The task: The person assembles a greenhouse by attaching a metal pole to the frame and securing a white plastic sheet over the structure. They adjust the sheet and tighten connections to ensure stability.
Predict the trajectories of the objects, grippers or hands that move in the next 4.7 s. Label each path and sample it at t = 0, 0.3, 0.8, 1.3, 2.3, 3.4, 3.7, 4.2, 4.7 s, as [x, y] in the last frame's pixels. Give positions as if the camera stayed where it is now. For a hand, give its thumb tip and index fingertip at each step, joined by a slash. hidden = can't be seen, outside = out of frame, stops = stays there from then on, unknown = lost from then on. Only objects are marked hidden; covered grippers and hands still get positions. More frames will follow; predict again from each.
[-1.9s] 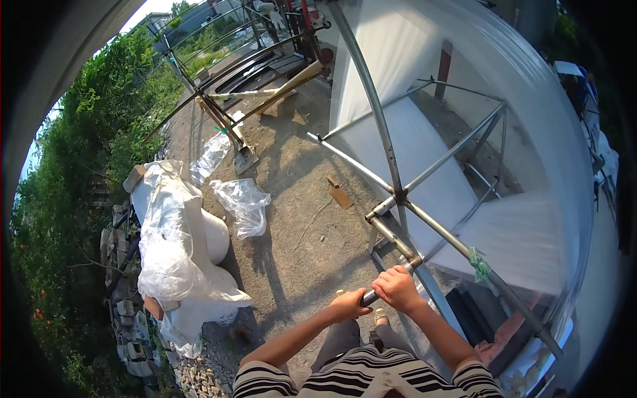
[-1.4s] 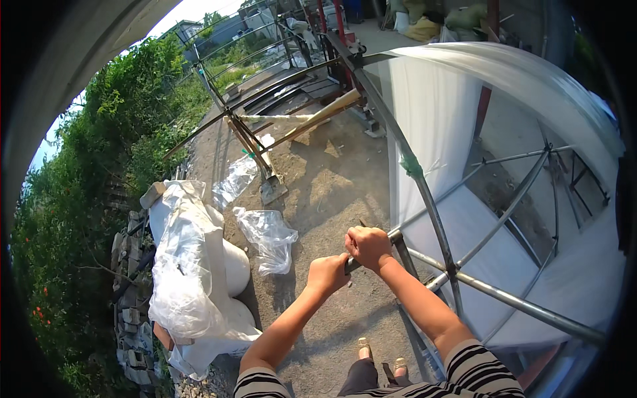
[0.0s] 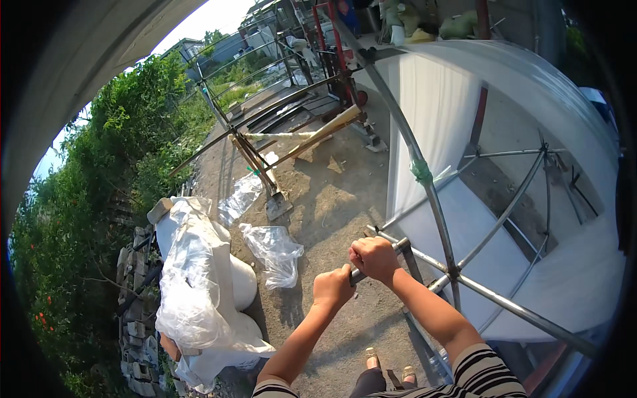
metal crank handle: [358, 274] [363, 284] [406, 361] [385, 315] [408, 362] [375, 312] [408, 362] [386, 304] [366, 285]
spoked metal reel wrapped in white plastic sheet: [503, 214] [495, 228] [500, 224] [512, 229] [505, 218] [498, 222] [505, 217] [521, 225] [505, 236]
left hand: [350, 283]/[346, 278] [358, 291]/[354, 288] [402, 370]/[397, 360] [374, 329]/[370, 318] [402, 373]/[397, 364] [368, 318]/[366, 315] [403, 373]/[398, 364] [369, 319]/[365, 310] [350, 298]/[349, 291]
right hand: [351, 253]/[359, 255] [356, 265]/[362, 269] [404, 354]/[411, 353] [392, 305]/[393, 305] [415, 359]/[414, 355] [384, 310]/[382, 306] [416, 358]/[415, 355] [391, 297]/[394, 295] [358, 284]/[359, 282]

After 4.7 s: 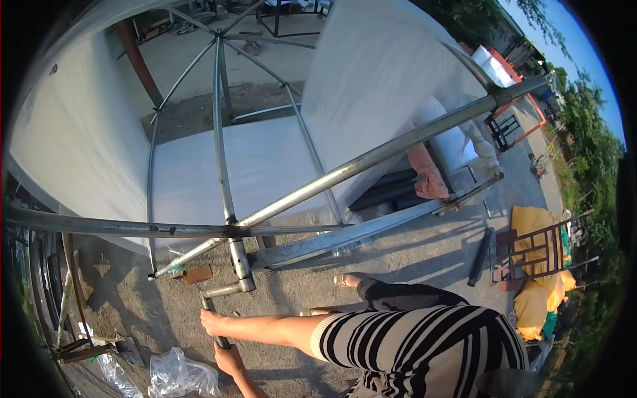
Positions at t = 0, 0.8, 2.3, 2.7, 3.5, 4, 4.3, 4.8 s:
metal crank handle: [216, 327] [219, 311] [269, 366] [177, 363] [310, 308] [203, 381] [185, 356] [280, 318]
spoked metal reel wrapped in white plastic sheet: [221, 139] [225, 102] [202, 121] [193, 141] [192, 139] [197, 130] [198, 144] [173, 155]
left hand: [229, 350]/[221, 349] [271, 374]/[263, 385] [305, 382]/[289, 387] [194, 385]/[183, 383] [333, 319]/[324, 324] outside/[209, 395] [199, 373]/[187, 369] [294, 324]/[288, 329]
right hand: [214, 335]/[212, 333] [242, 362]/[241, 358] [269, 365]/[265, 360] [183, 365]/[177, 361] [313, 306]/[309, 305] [209, 381]/[201, 375] [191, 357]/[188, 355] [283, 317]/[280, 316]

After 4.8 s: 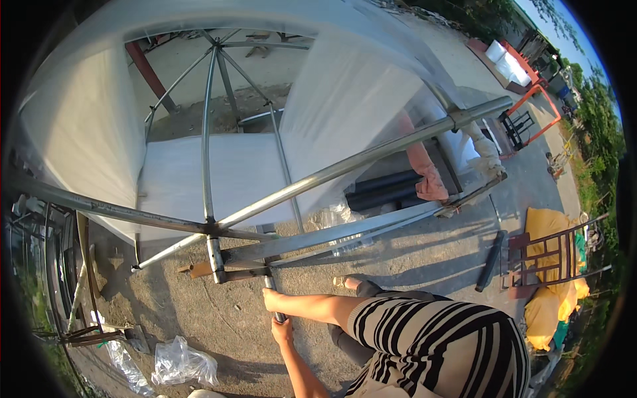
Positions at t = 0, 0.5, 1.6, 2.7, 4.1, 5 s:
metal crank handle: [277, 307] [251, 336] [299, 300] [233, 307] [208, 311] [220, 339]
spoked metal reel wrapped in white plastic sheet: [207, 139] [235, 105] [216, 141] [228, 134] [234, 136] [234, 114]
left hand: [288, 316]/[282, 319] [277, 359]/[262, 360] [313, 314]/[303, 317] [243, 320]/[238, 320] [218, 327]/[210, 323] [243, 368]/[232, 365]
right hand: [280, 307]/[277, 305] [255, 336]/[249, 329] [299, 300]/[300, 299] [234, 308]/[235, 307] [205, 307]/[206, 306] [221, 342]/[216, 336]

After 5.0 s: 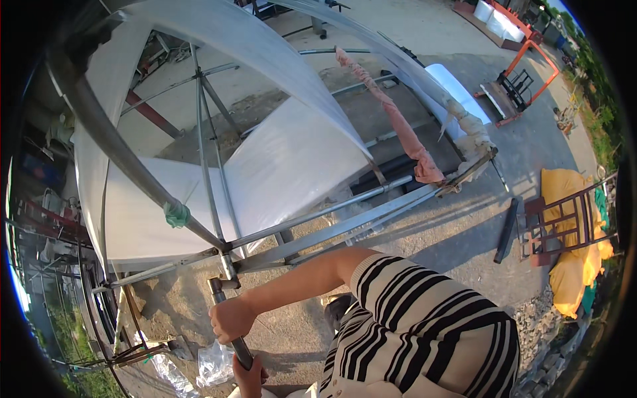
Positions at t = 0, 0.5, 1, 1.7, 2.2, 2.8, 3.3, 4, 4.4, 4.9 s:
metal crank handle: [236, 338] [219, 326] [302, 299] [202, 334] [269, 310] [282, 321] [212, 326] [319, 300] [214, 335] [261, 309]
spoked metal reel wrapped in white plastic sheet: [205, 164] [213, 167] [206, 169] [191, 177] [214, 169] [190, 189] [194, 183] [199, 172] [171, 199] [217, 167]
left hand: [257, 358]/[249, 356] [228, 338]/[222, 337] [316, 308]/[310, 311] [214, 350]/[208, 352] [277, 317]/[272, 318] [302, 334]/[289, 337] [218, 334]/[214, 334] [332, 308]/[323, 311] [226, 346]/[217, 348] [266, 317]/[263, 318]
right hand: [237, 340]/[232, 336] [221, 324]/[220, 323] [302, 296]/[302, 295] [204, 338]/[200, 334] [268, 307]/[267, 307] [279, 319]/[275, 317] [213, 325]/[211, 324] [316, 298]/[313, 299] [213, 336]/[209, 334] [262, 308]/[260, 309]

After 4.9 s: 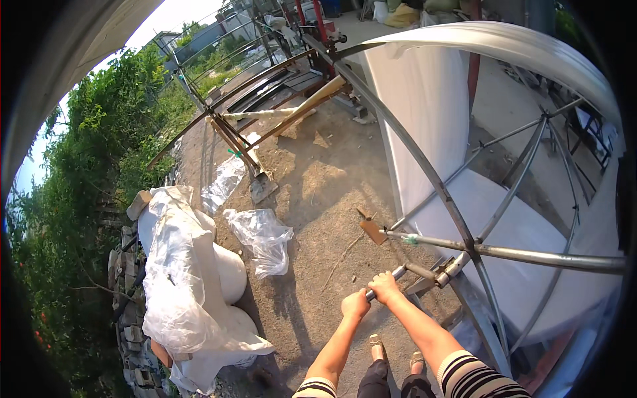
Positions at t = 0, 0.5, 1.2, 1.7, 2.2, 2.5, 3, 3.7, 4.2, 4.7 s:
metal crank handle: [372, 293] [425, 369] [355, 264] [418, 355] [379, 288] [347, 261] [410, 346] [355, 256] [386, 313] [426, 366]
spoked metal reel wrapped in white plastic sheet: [513, 194] [520, 189] [512, 186] [511, 180] [535, 173] [509, 174] [510, 180] [526, 171] [517, 186] [526, 187]
left hand: [365, 301]/[361, 298] [424, 383]/[413, 371] [349, 271]/[346, 270] [418, 366]/[410, 358] [370, 304]/[365, 289] [341, 269]/[339, 266] [407, 357]/[400, 351] [346, 266]/[343, 258] [381, 323]/[376, 318] [423, 388]/[414, 369]
right hand: [373, 293]/[371, 291] [432, 364]/[431, 361] [356, 266]/[355, 263] [421, 355]/[421, 351] [381, 280]/[386, 279] [348, 262]/[349, 259] [413, 345]/[412, 342] [356, 255]/[356, 249] [389, 313]/[388, 310] [428, 363]/[430, 359]

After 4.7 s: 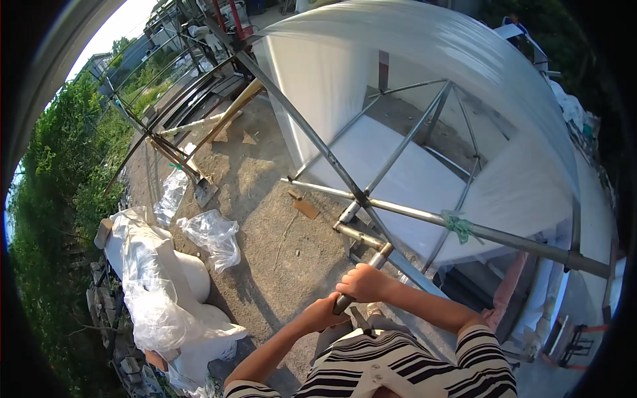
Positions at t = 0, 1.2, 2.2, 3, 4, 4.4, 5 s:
metal crank handle: [349, 296] [362, 301] [321, 269] [279, 225] [334, 283] [264, 211] [342, 285]
spoked metal reel wrapped in white plastic sheet: [406, 142] [415, 139] [419, 145] [401, 130] [439, 144] [416, 145] [407, 140]
left hand: [351, 315]/[343, 301] [360, 316]/[351, 310] [320, 275]/[315, 271] [274, 235]/[270, 230] [329, 308]/[325, 301] [256, 226]/[255, 217] [342, 299]/[336, 297]
right hand: [350, 293]/[350, 289] [362, 302]/[360, 299] [324, 266]/[322, 265] [277, 222]/[279, 219] [334, 286]/[334, 281] [264, 214]/[266, 209] [343, 288]/[343, 286]

